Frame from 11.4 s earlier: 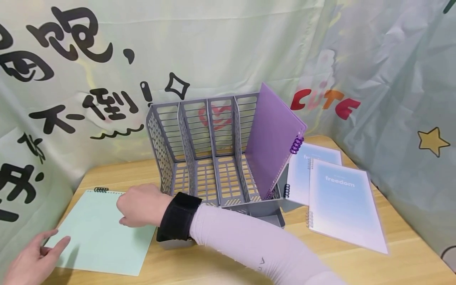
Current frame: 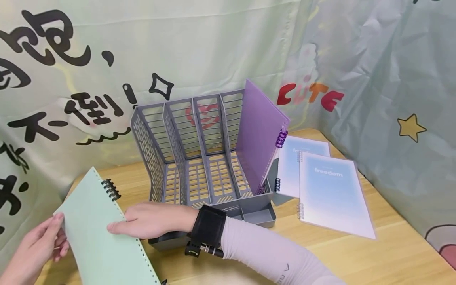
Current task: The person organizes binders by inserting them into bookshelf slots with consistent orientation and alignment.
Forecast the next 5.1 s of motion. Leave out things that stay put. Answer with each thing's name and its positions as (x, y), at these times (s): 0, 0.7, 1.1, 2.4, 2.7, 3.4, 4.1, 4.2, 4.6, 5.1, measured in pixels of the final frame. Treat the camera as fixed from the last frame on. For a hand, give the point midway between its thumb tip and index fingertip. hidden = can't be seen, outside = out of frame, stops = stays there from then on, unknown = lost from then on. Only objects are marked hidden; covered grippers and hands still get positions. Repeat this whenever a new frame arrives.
mint green binder notebook: (105, 239) (119, 232) (126, 225) (151, 202) (159, 194) (176, 173) (193, 163) (196, 161) (210, 153) (228, 147)
left hand: (67, 226) (77, 214) (85, 207) (116, 197) (128, 191) (147, 187) (158, 186) stops
right hand: (130, 230) (141, 220) (150, 214) (178, 194) (189, 190) (214, 181) (232, 178) (235, 178) (245, 173) (246, 162)

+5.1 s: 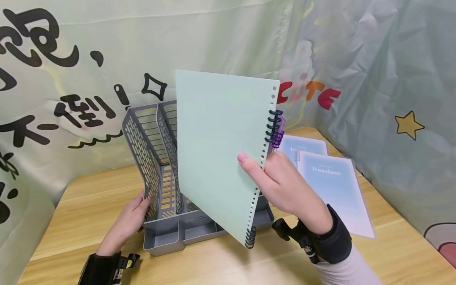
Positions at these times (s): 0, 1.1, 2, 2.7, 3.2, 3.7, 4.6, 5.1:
mint green binder notebook: (223, 149) (263, 137) (281, 133) (273, 128) (289, 122) (274, 120) (253, 121) (247, 124)
right hand: (242, 164) (279, 159) (311, 162) (307, 155) (319, 155) (302, 151) (273, 148) (264, 150)

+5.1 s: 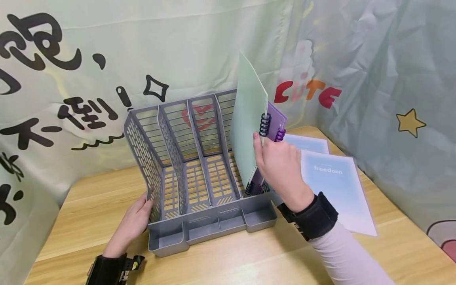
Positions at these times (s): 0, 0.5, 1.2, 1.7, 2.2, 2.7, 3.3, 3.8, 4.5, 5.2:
mint green binder notebook: (248, 123) (245, 132) (250, 140) (248, 138) (248, 135) (253, 134) stops
right hand: (265, 150) (260, 156) (263, 170) (265, 168) (265, 162) (270, 163) (280, 165) (287, 167) (311, 153) (314, 153)

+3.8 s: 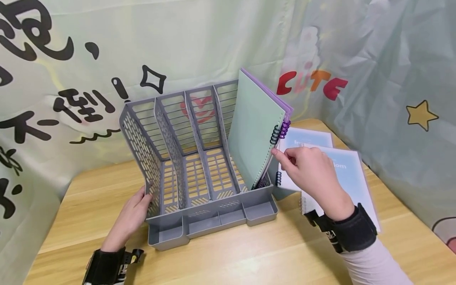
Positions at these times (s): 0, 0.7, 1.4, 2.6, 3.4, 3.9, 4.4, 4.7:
left hand: (154, 187) (153, 187) (151, 185) (175, 195) (221, 202) (261, 215) (288, 223) (298, 223)
right hand: (288, 163) (314, 148) (317, 148) (337, 154) (352, 160) (360, 165) (363, 170) (363, 169)

